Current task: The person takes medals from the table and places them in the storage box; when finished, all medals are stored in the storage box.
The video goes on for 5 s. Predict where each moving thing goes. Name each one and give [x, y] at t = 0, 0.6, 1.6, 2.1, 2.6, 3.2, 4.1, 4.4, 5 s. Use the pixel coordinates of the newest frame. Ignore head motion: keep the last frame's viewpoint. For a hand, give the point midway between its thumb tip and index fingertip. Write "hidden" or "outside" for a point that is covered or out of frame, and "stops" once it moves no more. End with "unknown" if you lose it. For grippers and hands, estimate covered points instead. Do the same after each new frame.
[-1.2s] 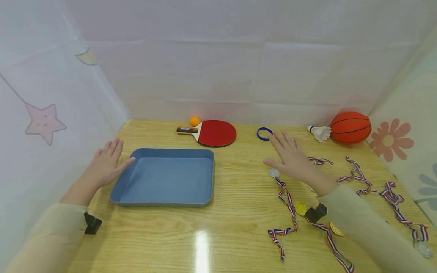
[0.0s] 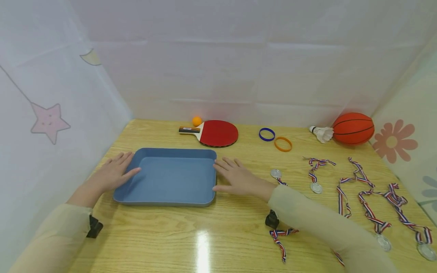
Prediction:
blue storage tray: [167, 177] [189, 178] [213, 183] stops
silver medal with striped ribbon: [276, 174] [276, 174] hidden hidden [276, 174] [276, 173] [282, 152] [283, 146] hidden
left hand: [131, 161] [149, 164] [170, 169] [170, 170] unknown
right hand: [207, 176] [228, 178] unknown

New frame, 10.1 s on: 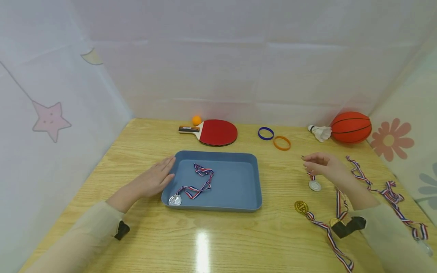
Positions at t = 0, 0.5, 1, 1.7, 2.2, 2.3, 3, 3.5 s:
silver medal with striped ribbon: [315, 186] [315, 186] [315, 185] [317, 177] [321, 163] [322, 160] [316, 129] hidden
right hand: [298, 162] [308, 176] [307, 184] [311, 171] [314, 156] [315, 153] [310, 120] unknown

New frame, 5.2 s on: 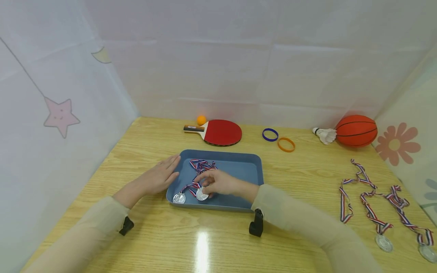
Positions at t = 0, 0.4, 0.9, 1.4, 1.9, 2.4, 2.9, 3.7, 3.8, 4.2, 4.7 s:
silver medal with striped ribbon: [202, 194] [199, 197] [195, 198] stops
right hand: [192, 188] [188, 191] [186, 193] [187, 195] [189, 189] [221, 171] [278, 178] [298, 206] [297, 208] [299, 209] [304, 200]

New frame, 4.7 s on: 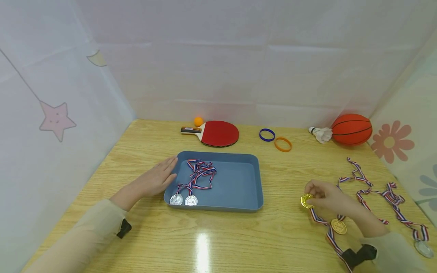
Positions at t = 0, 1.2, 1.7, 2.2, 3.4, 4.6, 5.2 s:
gold medal with striped ribbon: [307, 201] [304, 159] [282, 141] [247, 138] [211, 197] [207, 201] [207, 201]
right hand: [301, 198] [298, 155] [274, 138] [238, 132] [203, 191] [200, 197] [212, 190]

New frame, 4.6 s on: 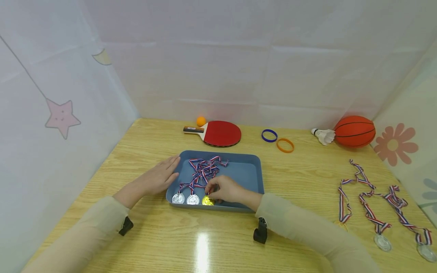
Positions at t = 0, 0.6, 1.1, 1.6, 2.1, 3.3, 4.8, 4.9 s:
bronze medal with striped ribbon: [341, 228] [341, 228] [341, 228] [341, 228] [341, 228] [343, 225] [343, 172] [342, 167]
right hand: [202, 197] [214, 189] [252, 178] [300, 189] [332, 213] [329, 216] [337, 161] [337, 156]

